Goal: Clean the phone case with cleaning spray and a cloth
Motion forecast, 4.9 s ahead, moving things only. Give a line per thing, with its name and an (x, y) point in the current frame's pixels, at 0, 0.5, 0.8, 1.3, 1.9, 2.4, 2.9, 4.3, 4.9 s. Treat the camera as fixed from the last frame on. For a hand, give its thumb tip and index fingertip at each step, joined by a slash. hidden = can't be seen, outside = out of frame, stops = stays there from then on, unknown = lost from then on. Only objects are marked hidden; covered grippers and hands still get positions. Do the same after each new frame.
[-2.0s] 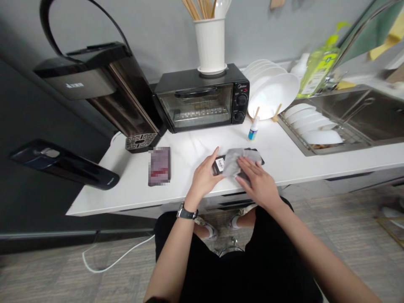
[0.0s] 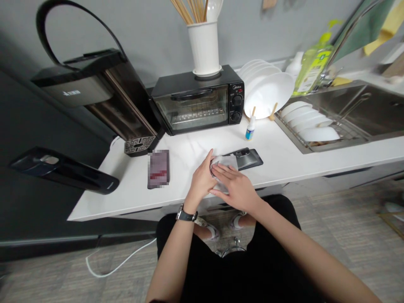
grey cleaning cloth: (225, 165) (233, 159) (225, 165) (231, 157) (244, 155) (244, 161) (226, 166) (235, 165) (231, 166)
left hand: (215, 176)/(212, 149) (222, 175)/(214, 149) (216, 176)/(212, 150) (224, 174)/(214, 150) (225, 175)/(216, 151) (225, 175)/(215, 149) (217, 175)/(213, 150) (221, 176)/(215, 148) (220, 177)/(217, 149)
right hand: (210, 192)/(211, 170) (220, 170)/(224, 154) (215, 191)/(215, 170) (218, 169)/(223, 153) (232, 164)/(236, 150) (239, 175)/(239, 158) (211, 194)/(212, 170) (230, 184)/(226, 168) (222, 185)/(220, 168)

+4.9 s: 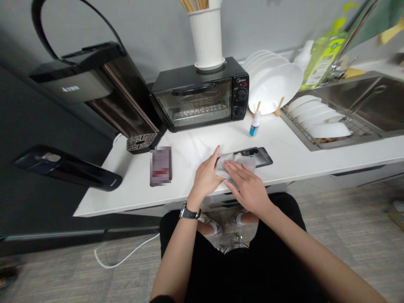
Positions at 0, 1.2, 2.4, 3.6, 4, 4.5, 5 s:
grey cleaning cloth: (234, 163) (233, 163) (245, 157) (255, 158) (233, 164) (240, 158) (258, 154)
left hand: (223, 175)/(220, 146) (220, 172)/(218, 146) (233, 171)/(229, 144) (230, 174)/(223, 146) (219, 172)/(222, 146) (225, 173)/(223, 146) (230, 174)/(223, 145)
right hand: (225, 183)/(223, 166) (216, 184)/(214, 166) (230, 174)/(228, 157) (247, 169)/(244, 153) (213, 189)/(212, 167) (223, 169)/(227, 152) (242, 160)/(248, 145)

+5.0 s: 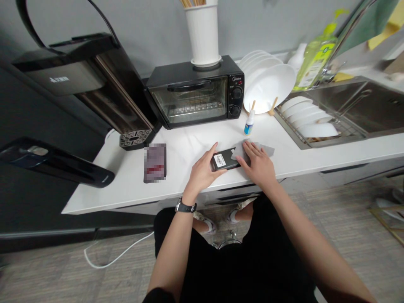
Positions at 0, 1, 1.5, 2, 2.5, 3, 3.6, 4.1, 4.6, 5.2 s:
grey cleaning cloth: (252, 151) (230, 160) (229, 158) (246, 152) (243, 153) (236, 156) (250, 164) (269, 146) (239, 148) (231, 156)
black phone with white label: (235, 157) (238, 156) (239, 157) (233, 158) (233, 158) (237, 157) (230, 152) (228, 154) (223, 159) (232, 158)
left hand: (225, 171)/(218, 143) (217, 171)/(215, 142) (218, 170)/(216, 143) (225, 171)/(214, 141) (224, 170)/(215, 143) (221, 170)/(217, 145) (218, 158)/(219, 154) (213, 160)/(212, 167) (220, 166)/(219, 170) (217, 167)/(218, 173)
right hand: (237, 158)/(242, 143) (216, 183)/(219, 160) (213, 180)/(216, 157) (229, 165)/(232, 146) (228, 167)/(229, 149) (228, 169)/(220, 156) (249, 181)/(239, 170) (284, 145)/(267, 157) (229, 160)/(221, 152) (217, 163)/(212, 161)

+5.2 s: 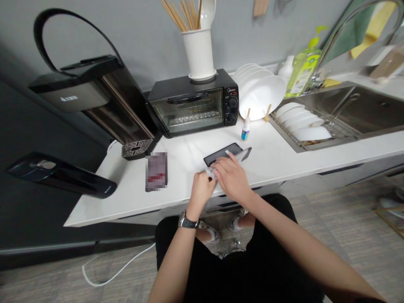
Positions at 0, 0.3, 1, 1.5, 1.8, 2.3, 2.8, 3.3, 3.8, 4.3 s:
grey cleaning cloth: (230, 162) (246, 150) (241, 152) (243, 151) (224, 163) (232, 159) (230, 160) (231, 161) (236, 157) (236, 158)
right hand: (216, 169)/(211, 167) (235, 151)/(235, 157) (226, 157)/(223, 161) (231, 150)/(230, 157) (213, 171)/(211, 166) (212, 170)/(210, 168) (208, 172)/(205, 170) (209, 173)/(205, 168) (214, 165)/(210, 165) (215, 166)/(212, 167)

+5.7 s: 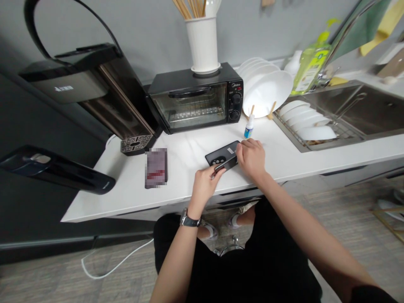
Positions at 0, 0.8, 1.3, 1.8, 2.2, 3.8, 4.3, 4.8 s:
grey cleaning cloth: (249, 146) (232, 157) (234, 158) (229, 162) (232, 161) (227, 163) (239, 159) (242, 143)
black phone with white label: (229, 163) (238, 157) (239, 157) (240, 159) (239, 157) (238, 158) (227, 155) (233, 150)
left hand: (224, 170)/(224, 171) (218, 173)/(219, 180) (218, 172)/(218, 179) (219, 171)/(220, 178) (218, 173)/(219, 177) (218, 172)/(219, 177) (225, 155)/(222, 156) (241, 153)/(238, 151)
right hand: (237, 145)/(235, 154) (209, 179)/(207, 165) (208, 185)/(208, 163) (210, 189)/(211, 164) (207, 189)/(212, 163) (207, 189)/(207, 165) (248, 153)/(239, 155) (256, 143)/(242, 148)

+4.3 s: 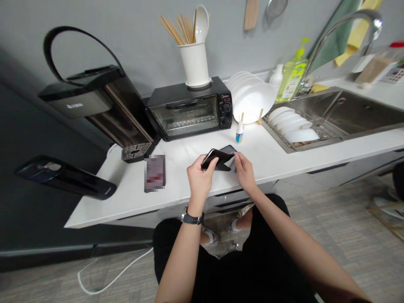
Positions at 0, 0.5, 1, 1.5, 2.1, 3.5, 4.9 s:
grey cleaning cloth: (229, 162) (228, 147) (217, 156) (210, 162) (215, 157) (212, 157) (204, 158)
black phone with white label: (218, 158) (222, 154) (219, 161) (217, 167) stops
left hand: (215, 159)/(213, 160) (229, 156)/(227, 155) unknown
right hand: (236, 155)/(229, 158) (239, 147)/(229, 152) (214, 154)/(210, 151) (207, 158)/(206, 155) (209, 157)/(207, 149) (210, 155)/(209, 156) (208, 159)/(204, 157)

